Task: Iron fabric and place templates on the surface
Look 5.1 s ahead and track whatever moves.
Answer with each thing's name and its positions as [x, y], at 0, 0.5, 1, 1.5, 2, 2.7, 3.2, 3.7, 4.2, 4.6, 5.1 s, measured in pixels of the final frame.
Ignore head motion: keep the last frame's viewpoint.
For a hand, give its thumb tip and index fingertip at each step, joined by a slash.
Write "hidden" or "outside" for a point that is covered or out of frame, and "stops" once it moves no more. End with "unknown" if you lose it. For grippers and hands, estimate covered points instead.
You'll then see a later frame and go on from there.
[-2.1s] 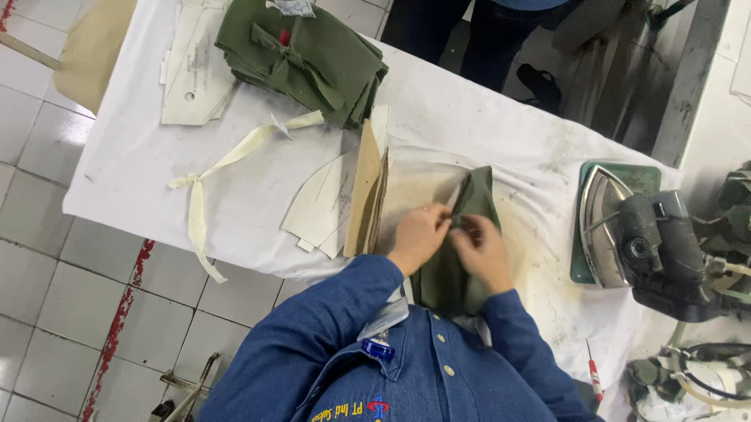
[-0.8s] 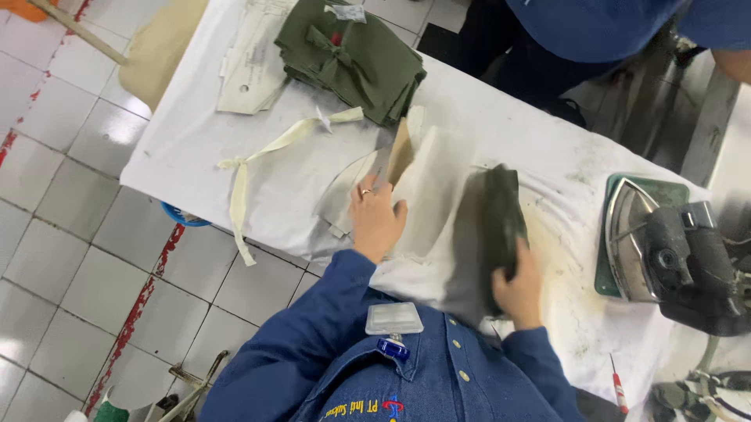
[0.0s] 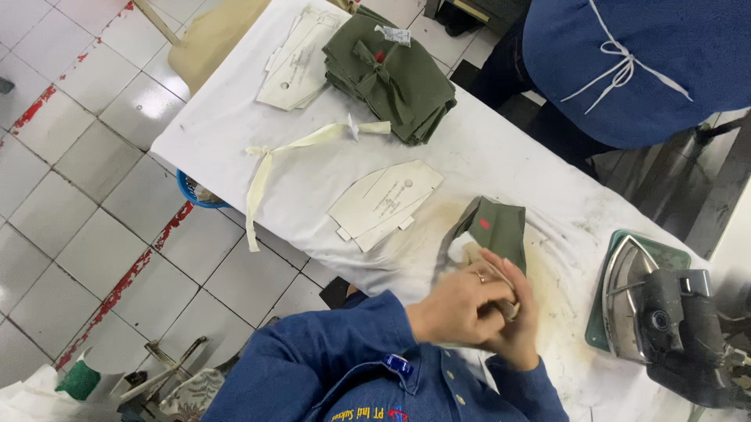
brown and white paper scrap: [487, 281] [467, 304] [315, 253] [171, 213] [174, 216] [173, 178] hidden hidden hidden hidden hidden
stack of olive green fabric panels: [490, 246] [490, 246] [490, 246] [490, 246] [490, 246] [490, 246] [490, 246] [501, 273] [497, 274] [511, 262] [482, 249]
left hand: [499, 311]/[501, 316] [468, 305]/[470, 257] [304, 253]/[309, 232] [181, 209]/[181, 214] [159, 208]/[165, 211] [169, 183]/[173, 196] [38, 114]/[23, 105] [517, 230]/[543, 201] [509, 219]/[520, 211] [476, 296]/[470, 278] [470, 248]/[442, 245]
right hand: [468, 322]/[506, 265] [487, 311]/[477, 295] [302, 255]/[293, 250] [119, 202]/[108, 160] [266, 229]/[267, 196] [268, 225]/[259, 197] [303, 245]/[304, 226] [495, 314]/[531, 317] [509, 325]/[524, 300] [545, 216]/[555, 179] [476, 296]/[497, 305]

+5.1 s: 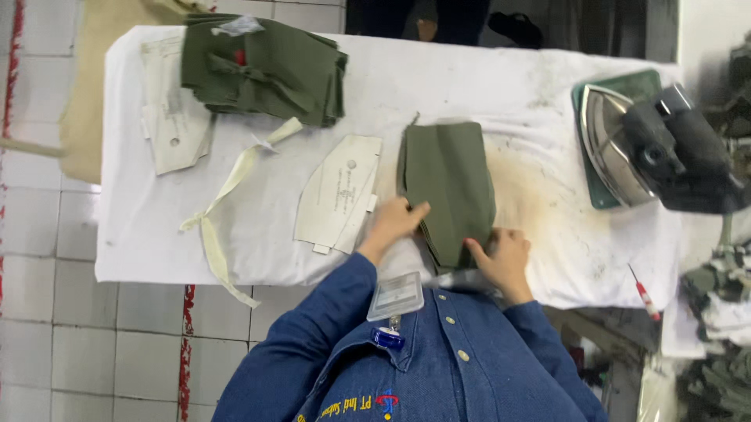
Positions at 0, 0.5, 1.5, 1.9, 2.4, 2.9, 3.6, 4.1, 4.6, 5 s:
left hand: [433, 203]/[410, 210] [422, 211]/[422, 176] [450, 248]/[472, 224] [433, 261]/[467, 229] [445, 158]/[432, 150] [455, 266]/[472, 225] [447, 241]/[464, 220] [435, 267]/[464, 222] [434, 153]/[419, 136] [446, 270]/[460, 226]
right hand: [465, 241]/[489, 236] [477, 263]/[502, 231] [501, 202]/[506, 194] [478, 246]/[485, 244] [450, 183]/[459, 187] [467, 257]/[481, 250] [474, 247]/[483, 235] [468, 254]/[476, 247] [450, 185]/[466, 174] [464, 257]/[475, 252]

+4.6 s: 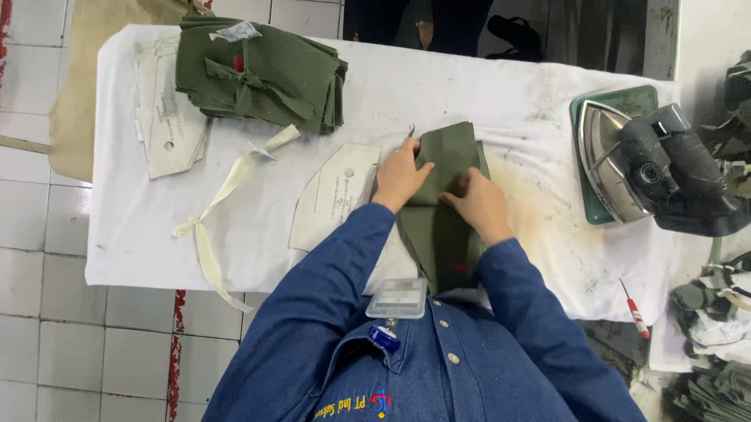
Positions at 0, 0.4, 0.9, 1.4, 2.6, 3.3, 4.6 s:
left hand: [431, 167]/[417, 149] [439, 284]/[455, 239] [431, 161]/[417, 140] [422, 267]/[452, 240] [438, 228]/[441, 220] [425, 162]/[416, 128] [437, 295]/[457, 244]
right hand: [446, 198]/[463, 188] [458, 270]/[468, 265] [437, 199]/[449, 189] [472, 258]/[477, 260] [493, 223]/[498, 222] [466, 204]/[482, 191] [458, 276]/[469, 271]

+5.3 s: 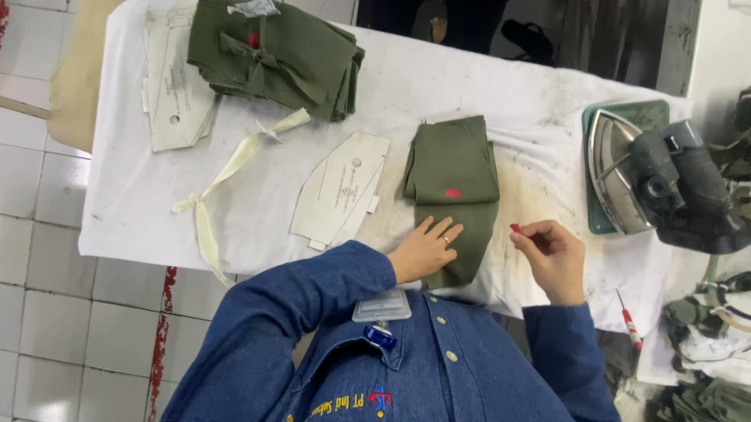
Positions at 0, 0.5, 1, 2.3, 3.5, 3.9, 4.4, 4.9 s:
stack of olive green fabric panels: [453, 199] [455, 203] [453, 197] [456, 198] [453, 195] [457, 199] [454, 194] [460, 167]
left hand: [447, 255]/[445, 253] [445, 163]/[424, 139] [448, 253]/[464, 239] [437, 284]/[459, 235] [434, 270]/[460, 237] [446, 160]/[428, 170] [442, 270]/[461, 237] [450, 164]/[440, 156]
right hand: [511, 235]/[523, 233] [459, 201]/[468, 201] [459, 273]/[472, 267] [457, 263]/[471, 255] [477, 257]/[483, 259] [457, 193]/[468, 193] [462, 268]/[475, 264] [493, 218]/[505, 220]

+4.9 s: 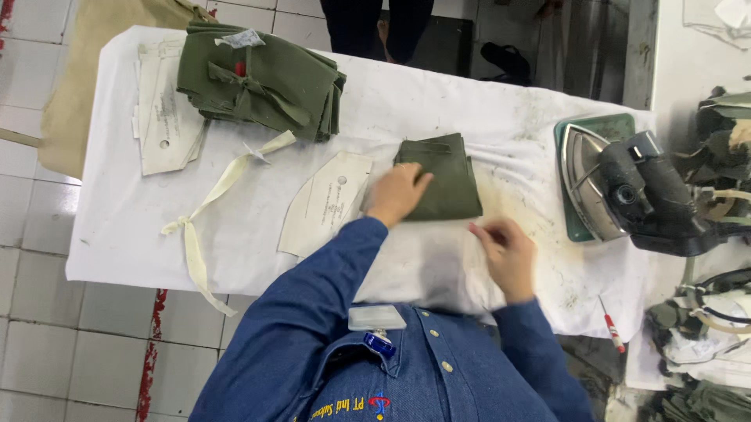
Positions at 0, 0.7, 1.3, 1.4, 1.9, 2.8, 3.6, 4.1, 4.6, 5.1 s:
stack of olive green fabric panels: [439, 179] [429, 178] [434, 218] [435, 218] [442, 230] [435, 135] [429, 136] stops
olive green fabric panel: hidden hidden hidden hidden hidden hidden hidden hidden [444, 162] [433, 247]
left hand: [428, 177]/[420, 170] [376, 235]/[374, 218] [397, 235]/[378, 216] [404, 230]/[382, 211] [419, 232]/[412, 210] [372, 126]/[354, 110] [403, 124]/[398, 89] [417, 121]/[422, 106] [385, 141]/[385, 133] [375, 247]/[367, 229]
right hand: [471, 227]/[483, 229] [428, 150]/[437, 138] [431, 291]/[433, 262] [461, 250]/[467, 230] [457, 186]/[433, 138] [474, 143]/[504, 114] [465, 138]/[472, 131] [470, 139]/[471, 134] [488, 168]/[493, 157] [474, 252]/[481, 223]

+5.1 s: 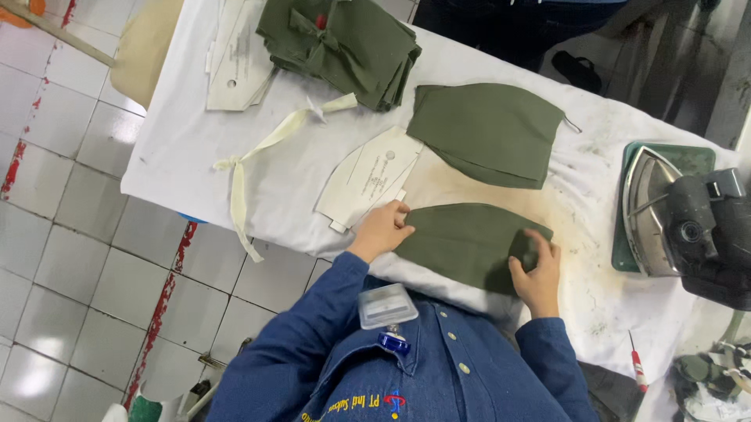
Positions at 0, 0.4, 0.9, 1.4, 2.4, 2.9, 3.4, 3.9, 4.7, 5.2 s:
left hand: [412, 231]/[407, 212] [411, 227]/[403, 219] [410, 228]/[399, 217] [408, 216]/[398, 220] [403, 230]/[395, 225] [412, 227]/[402, 212] [513, 228]/[524, 216] [516, 229]/[525, 217] [528, 223]/[522, 217] [533, 223]/[541, 203]
right hand: [513, 258]/[528, 230] [500, 263]/[511, 239] [449, 253]/[447, 220] [445, 251]/[442, 224] [534, 274]/[522, 261] [509, 293]/[506, 275] [498, 284]/[495, 273] [544, 241]/[550, 244] [536, 233]/[539, 244] [538, 232]/[558, 236]

